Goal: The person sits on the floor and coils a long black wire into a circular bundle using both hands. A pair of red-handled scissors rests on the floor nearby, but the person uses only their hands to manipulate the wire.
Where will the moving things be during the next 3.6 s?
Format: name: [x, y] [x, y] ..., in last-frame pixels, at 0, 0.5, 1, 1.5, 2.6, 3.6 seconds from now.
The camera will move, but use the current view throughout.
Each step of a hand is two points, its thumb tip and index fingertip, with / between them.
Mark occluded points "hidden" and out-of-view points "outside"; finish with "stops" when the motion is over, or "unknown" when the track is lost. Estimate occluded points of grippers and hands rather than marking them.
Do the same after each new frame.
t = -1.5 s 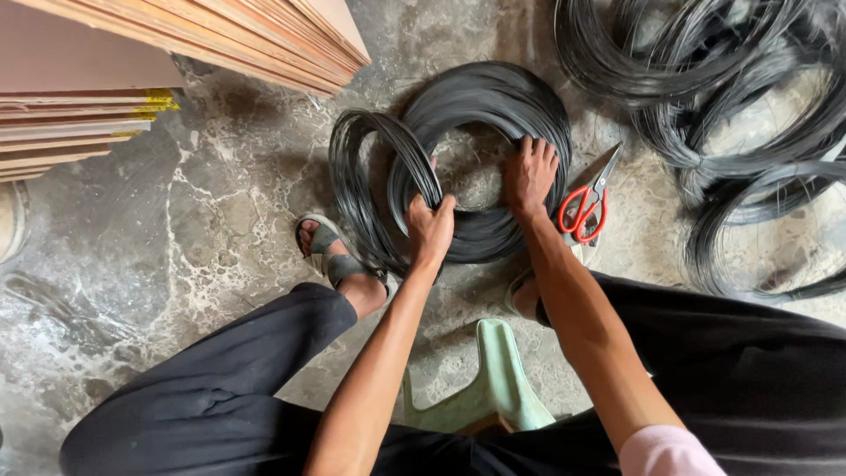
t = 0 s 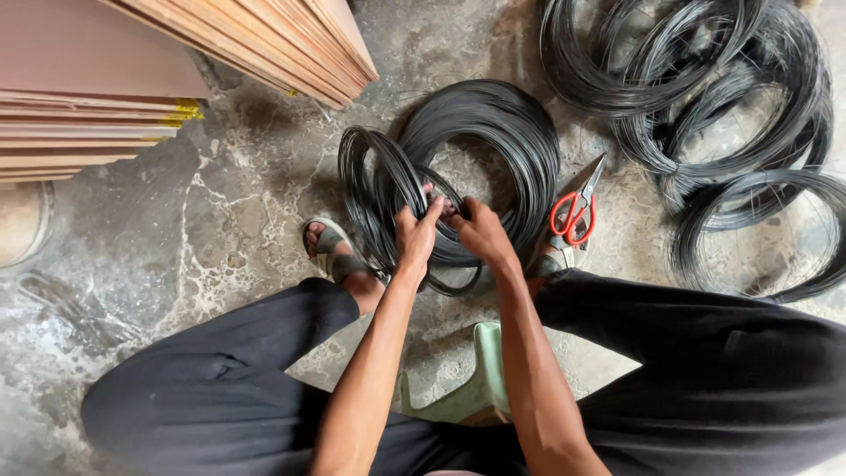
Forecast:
small black wire coil: [390, 205] [375, 229] [376, 234] [365, 229] [352, 233] [408, 205]
left hand: [444, 206]/[435, 196] [411, 226]/[401, 226] [405, 228]/[402, 228] [396, 216]/[394, 216] [384, 224]/[384, 230] [480, 204]/[473, 196]
right hand: [449, 224]/[454, 225] [403, 259]/[400, 244] [486, 211]/[531, 180] [406, 279]/[411, 272] [476, 219]/[529, 198] [510, 192]/[525, 188]

